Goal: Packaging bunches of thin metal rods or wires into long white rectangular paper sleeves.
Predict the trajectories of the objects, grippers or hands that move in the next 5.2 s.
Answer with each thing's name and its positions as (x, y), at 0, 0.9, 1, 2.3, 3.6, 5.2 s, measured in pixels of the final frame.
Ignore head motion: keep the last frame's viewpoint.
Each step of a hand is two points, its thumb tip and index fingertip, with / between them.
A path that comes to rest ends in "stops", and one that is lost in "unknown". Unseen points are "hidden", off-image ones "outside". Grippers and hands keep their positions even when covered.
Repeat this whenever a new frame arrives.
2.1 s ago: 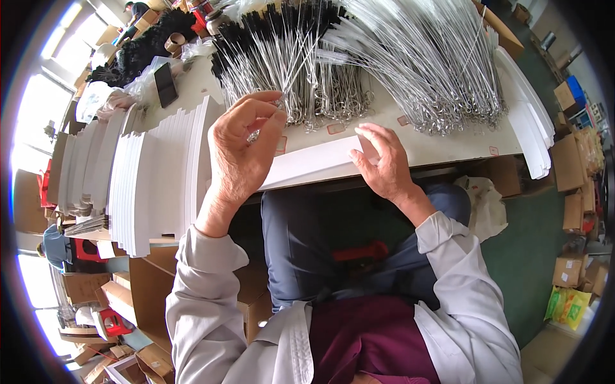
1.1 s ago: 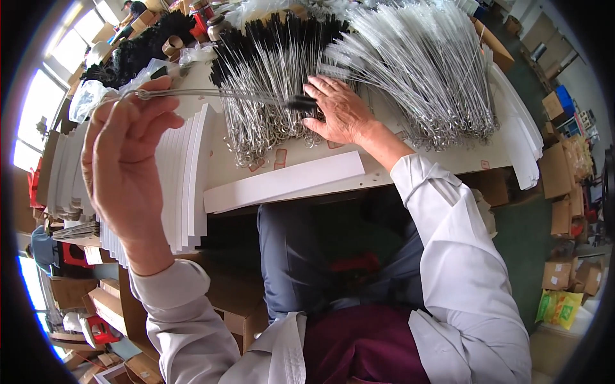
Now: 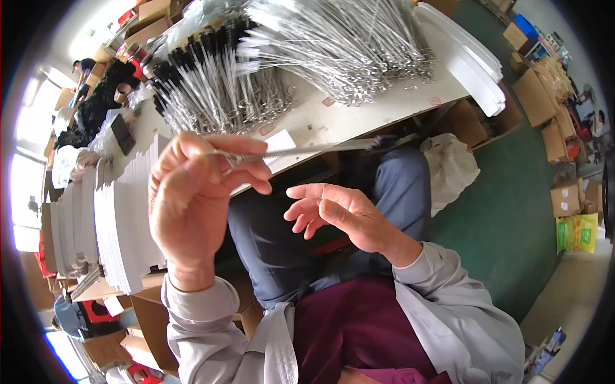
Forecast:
bunch of black-tipped wire brushes: (309, 150) (424, 129) (424, 129) (417, 119) (370, 49) (286, 107)
bunch of white-tipped wire brushes: hidden hidden hidden (383, 20) outside (262, 117)
left hand: (187, 158)/(209, 170) (339, 194)/(348, 201) (342, 193)/(350, 200) (378, 41)/(373, 41) unknown
right hand: (322, 203)/(292, 193) (421, 134)/(392, 130) (424, 131)/(395, 127) (408, 127)/(390, 134) (363, 40)/(348, 45) (281, 116)/(269, 151)

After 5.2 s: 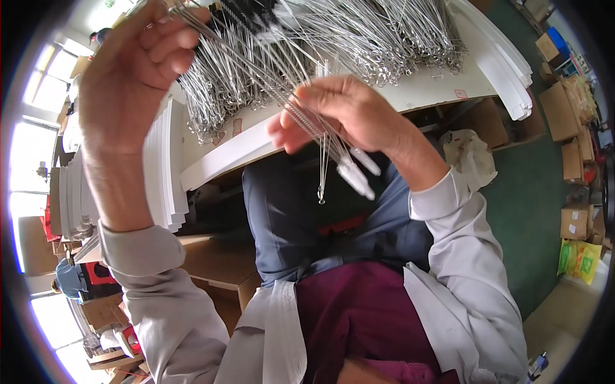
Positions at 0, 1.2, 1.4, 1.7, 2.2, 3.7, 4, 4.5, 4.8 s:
long white paper sleeve: (240, 149) (240, 149) (240, 149) (240, 149) (244, 152) (200, 163) stops
bunch of black-tipped wire brushes: (300, 79) (335, 180) (336, 183) (364, 160) (370, 152) (326, 194) (321, 201) (322, 206) (322, 208)
bunch of white-tipped wire brushes: (274, 88) (330, 185) (331, 185) (361, 162) (367, 153) (324, 199) (320, 208) (321, 211) (321, 214)
left hand: (139, 42)/(149, 22) (275, 171)/(274, 169) (284, 178)/(285, 168) (270, 170)/(254, 139) (237, 169)/(226, 149) (178, 144)/(192, 140) (181, 145)/(196, 140) (182, 148)/(197, 142) (185, 148)/(203, 143)
right hand: (294, 88)/(278, 124) (349, 193)/(347, 212) (348, 199)/(346, 213) (373, 179)/(369, 194) (378, 165)/(371, 182) (340, 214)/(340, 233) (337, 218)/(340, 239) (334, 221)/(340, 240) (337, 220)/(347, 242)

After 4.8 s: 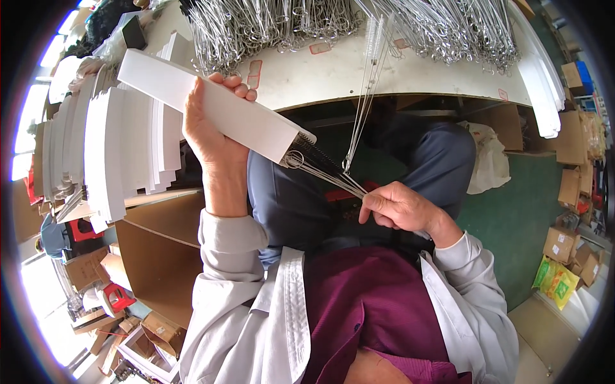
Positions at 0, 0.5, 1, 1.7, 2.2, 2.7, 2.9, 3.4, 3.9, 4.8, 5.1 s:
long white paper sleeve: (213, 105) (252, 111) (234, 118) (279, 123) (295, 193) (310, 197) (308, 198) (311, 201) (310, 199) (339, 193) (339, 186)
bunch of black-tipped wire brushes: (346, 178) (340, 155) (333, 154) hidden hidden hidden hidden (378, 173) (378, 165) hidden hidden
bunch of white-tipped wire brushes: (344, 184) (338, 162) (336, 162) hidden hidden (369, 170) (368, 171) (365, 178) (365, 175) hidden hidden
left hand: (194, 83)/(217, 79) (253, 95)/(276, 99) (216, 99)/(243, 98) (270, 113)/(301, 113) (317, 200)/(330, 150) (330, 201)/(322, 158) (328, 201)/(319, 161) (329, 205)/(321, 167) (329, 205)/(320, 167) (340, 207)/(329, 171) (340, 206)/(324, 163)
right hand: (363, 195)/(366, 220) (337, 167)/(347, 181) (360, 176)/(368, 175) (340, 147)/(341, 152) (344, 187)/(349, 177) (382, 151)/(374, 152) (385, 149)/(376, 151) (379, 157)/(371, 162) (386, 148)/(379, 156) (357, 179)/(356, 174) (370, 178)/(356, 173)

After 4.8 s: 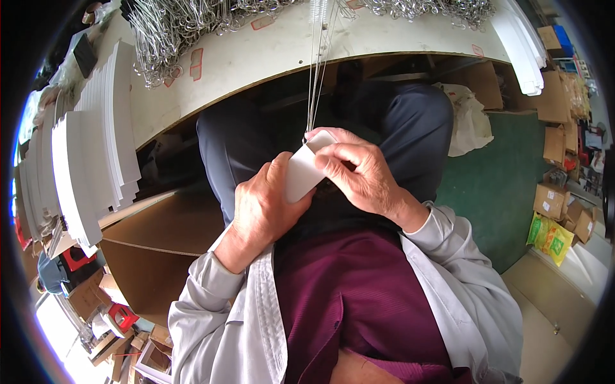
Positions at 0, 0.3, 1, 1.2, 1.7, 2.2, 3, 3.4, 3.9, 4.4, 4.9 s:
long white paper sleeve: (293, 179) (292, 171) (300, 166) (303, 166) (303, 168) (304, 170) (303, 172) stops
left hand: (308, 189)/(289, 153) (307, 188)/(282, 146) (314, 179)/(300, 129) (316, 178)/(302, 131) (318, 176)/(301, 133) (318, 178)/(306, 136) (320, 177)/(299, 137) (321, 180)/(305, 142) (317, 183)/(301, 147) stops
right hand: (318, 158)/(317, 152) (333, 154)/(317, 151) (333, 151)/(323, 129) (330, 153)/(320, 135) (326, 154)/(319, 132) (325, 156)/(318, 142) (308, 160)/(312, 150) (318, 152)/(322, 152) (318, 150)/(321, 155) (320, 148)/(321, 156) (317, 155)/(317, 155)

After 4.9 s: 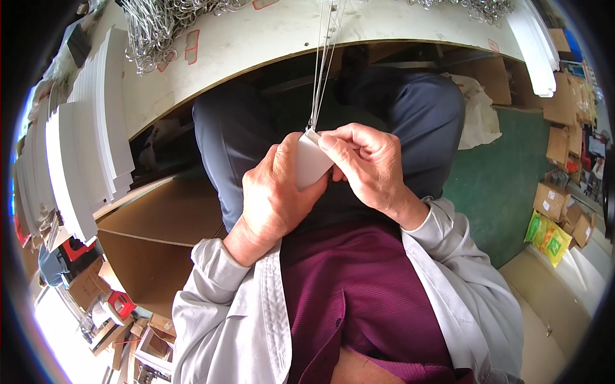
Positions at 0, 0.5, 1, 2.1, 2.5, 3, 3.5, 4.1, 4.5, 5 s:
long white paper sleeve: (307, 165) (307, 163) (307, 159) (284, 184) (183, 181) (58, 152) (64, 161) hidden hidden hidden
left hand: (320, 173)/(300, 134) (317, 172)/(302, 135) (323, 166)/(301, 128) (302, 194)/(286, 174) (191, 180)/(176, 162) (74, 129)/(63, 131) (73, 126)/(61, 122) (323, 95)/(305, 92) (326, 103)/(322, 117) (336, 105)/(326, 130)
right hand: (321, 144)/(321, 144) (311, 167)/(312, 125) (320, 164)/(317, 123) (317, 152)/(311, 127) (357, 100)/(349, 96) (356, 101)/(349, 101) (349, 96)/(343, 101) (349, 97)/(336, 102) (347, 100)/(337, 105) (355, 17)/(367, 0)

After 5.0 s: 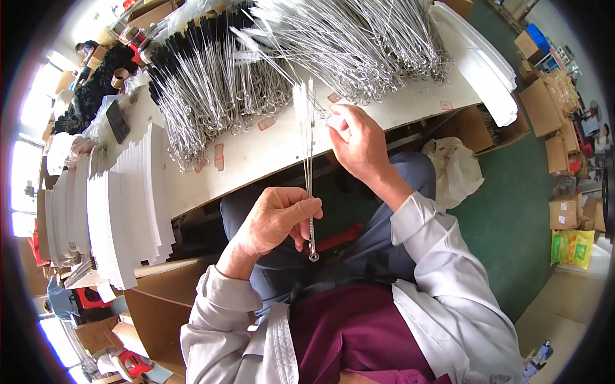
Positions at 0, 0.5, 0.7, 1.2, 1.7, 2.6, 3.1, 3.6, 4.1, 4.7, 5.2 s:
small bunch of white-tipped wire brushes: (308, 171) (304, 178) (290, 194) (248, 172) (241, 170) (242, 70) (264, 77) stops
left hand: (319, 200)/(316, 218) (309, 213)/(309, 232) (288, 234)/(289, 252) (252, 217)/(260, 236) (246, 203)/(254, 223) (258, 82)/(261, 97) (274, 102)/(269, 106) (276, 134)/(274, 136) (274, 137)/(273, 140) stops
right hand: (330, 127)/(335, 111) (324, 113)/(328, 118) (325, 105)/(332, 114) (323, 94)/(334, 105) (330, 97)/(336, 105) (321, 101)/(331, 108) (321, 102)/(331, 110) (349, 119)/(352, 122) (488, 111)/(503, 96) (483, 109)/(494, 95) (493, 121)/(503, 108)

